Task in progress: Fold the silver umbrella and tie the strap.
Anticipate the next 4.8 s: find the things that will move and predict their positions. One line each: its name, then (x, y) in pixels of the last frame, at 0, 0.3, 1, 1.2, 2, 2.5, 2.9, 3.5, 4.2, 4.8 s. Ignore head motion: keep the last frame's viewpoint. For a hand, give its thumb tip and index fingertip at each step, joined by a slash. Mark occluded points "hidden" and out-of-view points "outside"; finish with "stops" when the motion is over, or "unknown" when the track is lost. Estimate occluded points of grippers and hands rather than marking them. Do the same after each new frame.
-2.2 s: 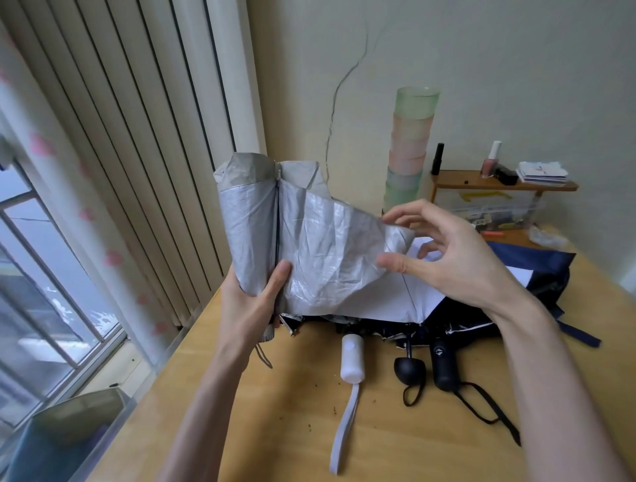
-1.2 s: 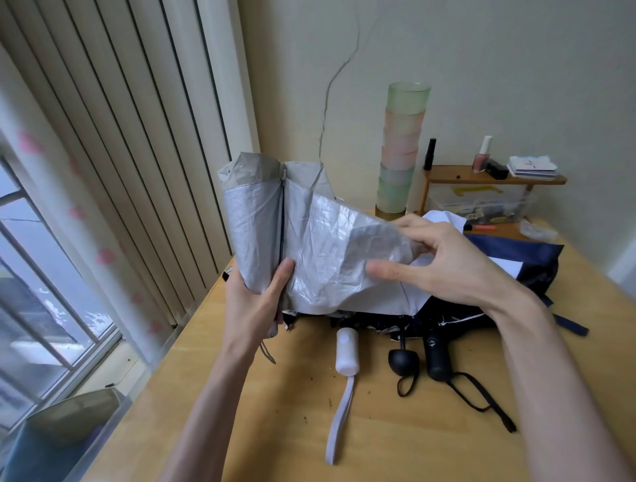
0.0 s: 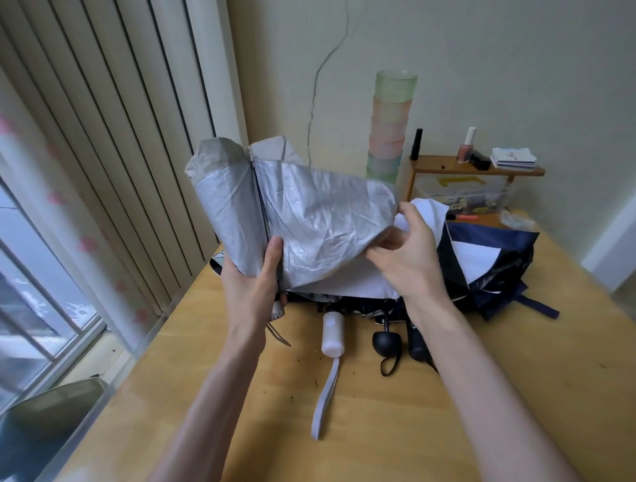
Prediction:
silver folding umbrella: (281, 214) (264, 211) (253, 209) (255, 204) (278, 207) (294, 222) (293, 229) (292, 228) (276, 220) (244, 205)
left hand: (277, 237)/(263, 243) (259, 230)/(249, 239) (256, 232)/(239, 233) (258, 233)/(243, 232) (285, 244)/(261, 238) (292, 260)/(256, 232) (280, 264)/(250, 236) (278, 262)/(250, 238) (269, 246)/(233, 233) (253, 238)/(213, 228)
right hand: (353, 242)/(376, 209) (366, 243)/(370, 204) (362, 239)/(373, 208) (363, 235)/(382, 199) (385, 214)/(374, 218) (381, 217)/(385, 189) (366, 251)/(362, 240) (361, 244)/(355, 220) (374, 245)/(385, 249) (355, 229)/(360, 218)

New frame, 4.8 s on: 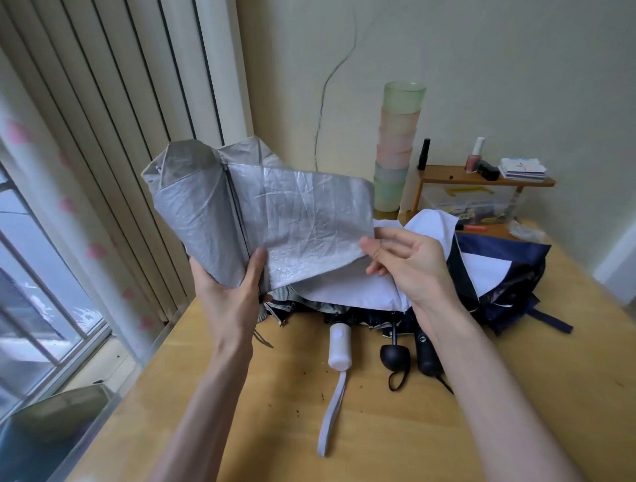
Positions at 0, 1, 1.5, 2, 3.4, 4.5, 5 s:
silver folding umbrella: (253, 216) (243, 217) (246, 219) (247, 220) (283, 226) (288, 237) (316, 232)
left hand: (261, 248)/(222, 238) (258, 251)/(215, 245) (265, 256)/(223, 250) (261, 253)/(219, 247) (261, 241)/(251, 249) (289, 250)/(300, 286) (283, 251)/(275, 228)
right hand: (364, 240)/(369, 229) (342, 239)/(353, 244) (352, 241)/(359, 247) (359, 248)/(367, 240) (386, 224)/(379, 231) (302, 146)/(296, 133) (319, 184)/(349, 139)

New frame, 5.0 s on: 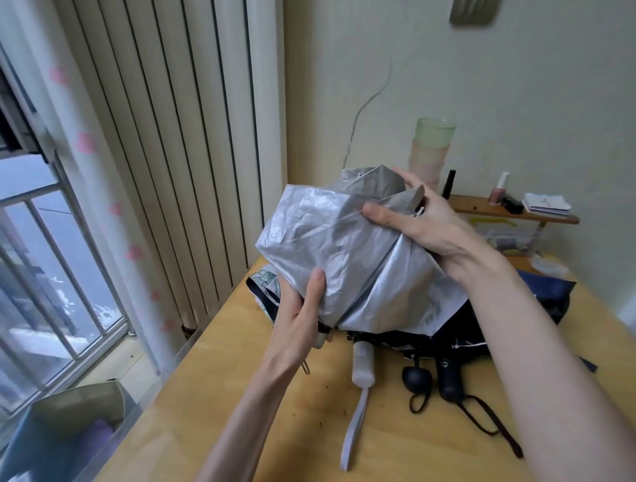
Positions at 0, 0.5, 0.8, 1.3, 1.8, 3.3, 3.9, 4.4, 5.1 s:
silver folding umbrella: (353, 253) (357, 251) (375, 253) (380, 251) (387, 274) (366, 259) (356, 260) (310, 242) (313, 243)
left hand: (322, 268)/(315, 247) (314, 261)/(293, 224) (372, 310)/(340, 258) (338, 280)/(329, 259) (358, 278)/(359, 330) (355, 284)/(336, 291) (336, 285)/(316, 313) (307, 267)/(299, 289) (303, 267)/(288, 280)
right hand: (363, 211)/(386, 170) (362, 209)/(378, 203) (355, 195)/(381, 194) (358, 189)/(382, 184) (340, 197)/(364, 200) (337, 226)/(349, 208) (333, 234)/(351, 186) (363, 305)/(374, 285) (380, 288)/(393, 285)

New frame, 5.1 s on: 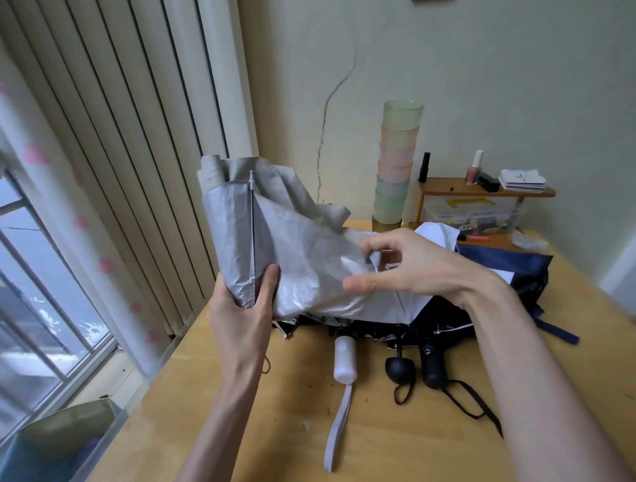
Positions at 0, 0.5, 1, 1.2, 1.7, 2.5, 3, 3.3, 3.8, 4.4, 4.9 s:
silver folding umbrella: (278, 241) (293, 235) (303, 239) (296, 237) (290, 235) (289, 237) (282, 237) (279, 236) (291, 240) (307, 236) (316, 244)
left hand: (271, 266)/(257, 281) (278, 270)/(266, 264) (290, 272)/(268, 268) (285, 272)/(262, 273) (287, 270)/(260, 270) (292, 272)/(262, 273) (286, 272)/(260, 277) (281, 270)/(256, 276) (289, 275)/(264, 278) (295, 275)/(259, 263) (304, 282)/(247, 252)
right hand: (349, 281)/(364, 276) (379, 223)/(389, 234) (395, 235)/(397, 216) (364, 297)/(399, 200) (383, 278)/(409, 211) (384, 257)/(397, 248) (389, 264)/(393, 262) (395, 263)/(388, 260) (394, 253)/(385, 250) (418, 249)/(402, 241) (409, 239)/(436, 281)

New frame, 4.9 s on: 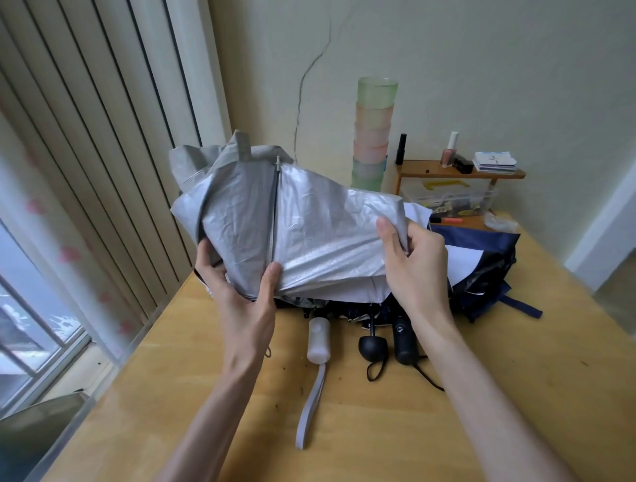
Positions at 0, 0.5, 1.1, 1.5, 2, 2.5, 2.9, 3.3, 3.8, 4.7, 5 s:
silver folding umbrella: (285, 224) (289, 225) (259, 233) (268, 221) (283, 229) (296, 225) (317, 217) (349, 221) (375, 229) (374, 226) (333, 215)
left hand: (274, 263)/(213, 233) (310, 284)/(221, 223) (269, 256)/(276, 297) (265, 253)/(280, 283) (290, 261)/(295, 293) (236, 236)/(181, 214) (198, 248)/(167, 219) (353, 243)/(276, 167) (351, 233)/(314, 190) (356, 264)/(333, 287) (340, 262)/(314, 272)
right hand: (379, 217)/(405, 258) (356, 198)/(348, 205) (240, 146)/(230, 136) (324, 194)/(328, 127) (284, 190)/(282, 130) (297, 182)/(314, 164) (299, 171)/(317, 151) (306, 150)/(331, 157) (336, 141)/(375, 161) (365, 141)/(377, 108) (378, 237)/(396, 190)

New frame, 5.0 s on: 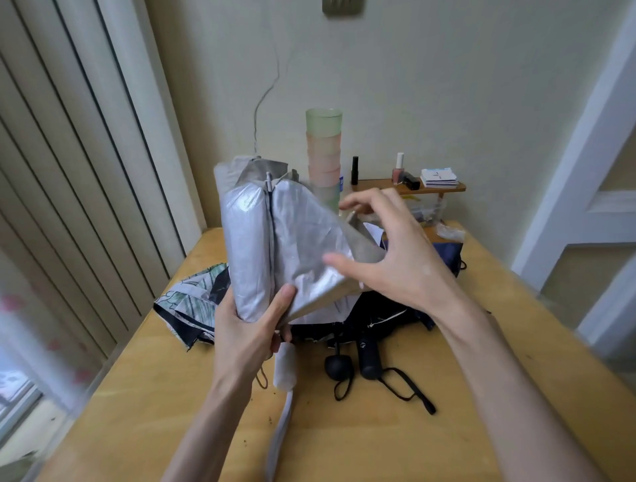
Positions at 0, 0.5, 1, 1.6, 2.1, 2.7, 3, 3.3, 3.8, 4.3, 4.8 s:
silver folding umbrella: (283, 244) (279, 254) (294, 264) (278, 268) (256, 257) (259, 254) (242, 250) (238, 247) (232, 247) (248, 245) (268, 243)
left hand: (293, 288)/(271, 299) (277, 293)/(257, 303) (267, 295)/(257, 309) (248, 289)/(245, 303) (240, 285)/(235, 293) (246, 287)/(231, 283) (233, 284)/(225, 281) (237, 281)/(219, 276) (255, 295)/(218, 281) (276, 305)/(233, 275) (256, 291)/(227, 269)
right hand: (327, 261)/(339, 216) (359, 262)/(369, 261) (374, 232)/(350, 236) (349, 292)/(340, 281) (338, 289)/(359, 221) (340, 262)/(341, 250) (344, 258)/(342, 232) (345, 260)/(350, 256) (339, 249)/(327, 251) (352, 239)/(343, 242) (377, 229)/(364, 216)

